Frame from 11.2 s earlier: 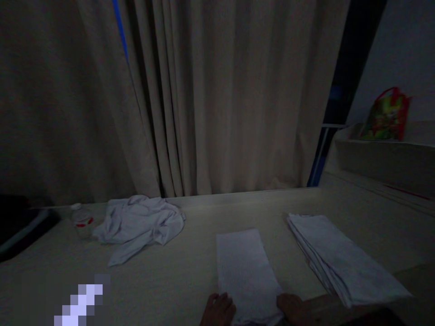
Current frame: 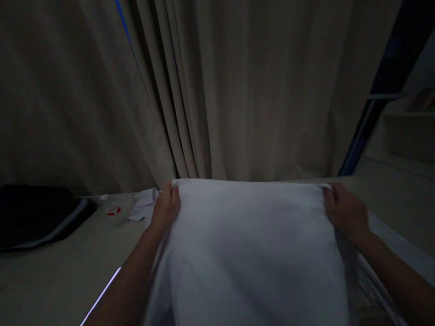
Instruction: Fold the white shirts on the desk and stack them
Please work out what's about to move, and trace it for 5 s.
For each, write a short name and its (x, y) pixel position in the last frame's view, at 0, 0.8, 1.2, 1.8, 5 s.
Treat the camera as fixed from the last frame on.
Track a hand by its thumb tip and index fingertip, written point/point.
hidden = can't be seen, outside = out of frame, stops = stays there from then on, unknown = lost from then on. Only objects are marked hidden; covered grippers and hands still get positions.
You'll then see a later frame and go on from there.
white collared long-sleeve shirt: (255, 258) (245, 286) (242, 293) outside (240, 258)

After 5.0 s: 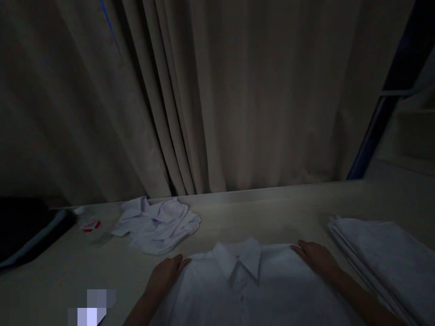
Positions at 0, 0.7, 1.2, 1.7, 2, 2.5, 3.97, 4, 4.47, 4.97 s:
white collared long-sleeve shirt: (245, 299) (242, 294) (241, 293) (239, 262) stops
left hand: (189, 261)/(184, 269) (233, 259)/(227, 246) (233, 250)/(225, 236) (233, 236)/(226, 224) (232, 230)/(225, 220) (231, 229)/(233, 226) stops
right hand: (293, 247)/(298, 250) (244, 253)/(247, 240) (242, 245)/(245, 233) (239, 233)/(244, 222) (238, 228)/(243, 218) (238, 229)/(235, 228) (240, 226)/(235, 226) (240, 226)/(235, 226) (241, 226)/(236, 225) (240, 224)/(239, 222)

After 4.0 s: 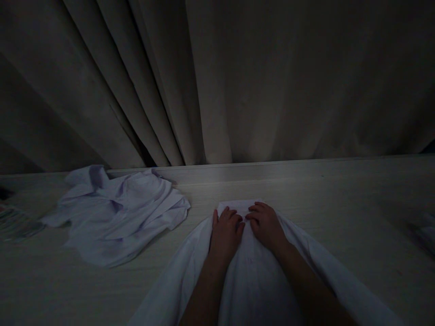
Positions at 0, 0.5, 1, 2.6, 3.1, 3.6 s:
white collared long-sleeve shirt: (250, 276) (250, 276) (250, 276) hidden hidden (266, 263)
right hand: (253, 219)/(245, 218) (254, 218)/(246, 214) (254, 215)/(250, 210) unknown

